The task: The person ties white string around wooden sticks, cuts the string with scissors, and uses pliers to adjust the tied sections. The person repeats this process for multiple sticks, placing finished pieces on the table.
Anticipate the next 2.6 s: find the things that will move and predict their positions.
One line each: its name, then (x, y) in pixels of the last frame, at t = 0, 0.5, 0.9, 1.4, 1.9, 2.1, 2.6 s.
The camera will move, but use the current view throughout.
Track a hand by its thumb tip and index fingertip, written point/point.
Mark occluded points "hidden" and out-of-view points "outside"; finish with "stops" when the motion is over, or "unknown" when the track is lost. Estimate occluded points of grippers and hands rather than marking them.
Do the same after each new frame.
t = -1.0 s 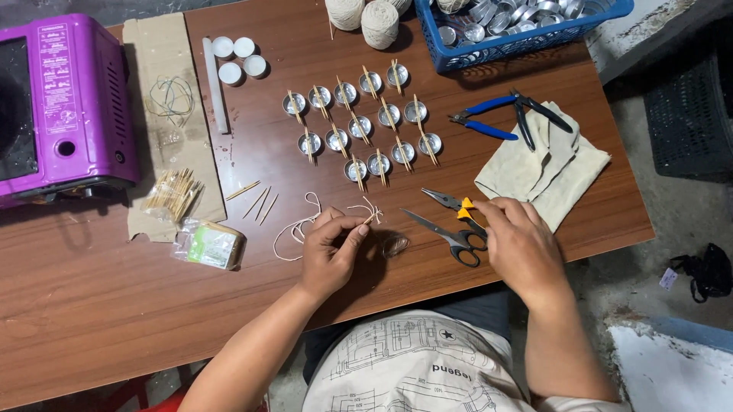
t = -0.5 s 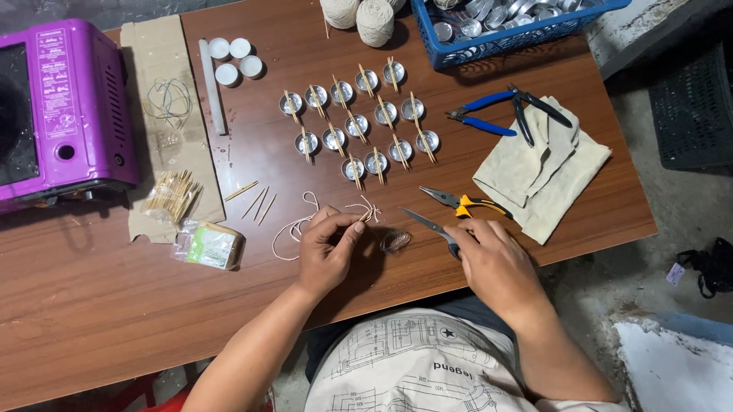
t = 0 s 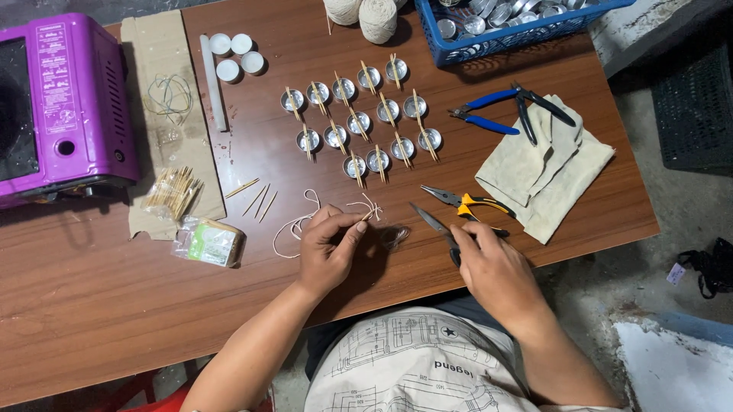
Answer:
black-handled scissors: (447, 233) (401, 291) (396, 281) (398, 279) (401, 270) (436, 244) (429, 245)
tied pair of wooden sticks: (363, 219) (364, 225) (368, 227) (367, 227) (356, 219) (356, 216) (349, 214)
left hand: (364, 225)/(367, 217) (362, 229)/(364, 222) (365, 232)/(367, 222) (364, 232)/(366, 223) (357, 224)/(360, 216) (356, 222)/(359, 214) (349, 220)/(352, 215)
right hand: (466, 255)/(452, 231) (413, 332)/(389, 314) (401, 310)/(385, 297) (397, 306)/(389, 293) (396, 305)/(400, 262) (445, 269)/(442, 254) (453, 241)/(449, 231)

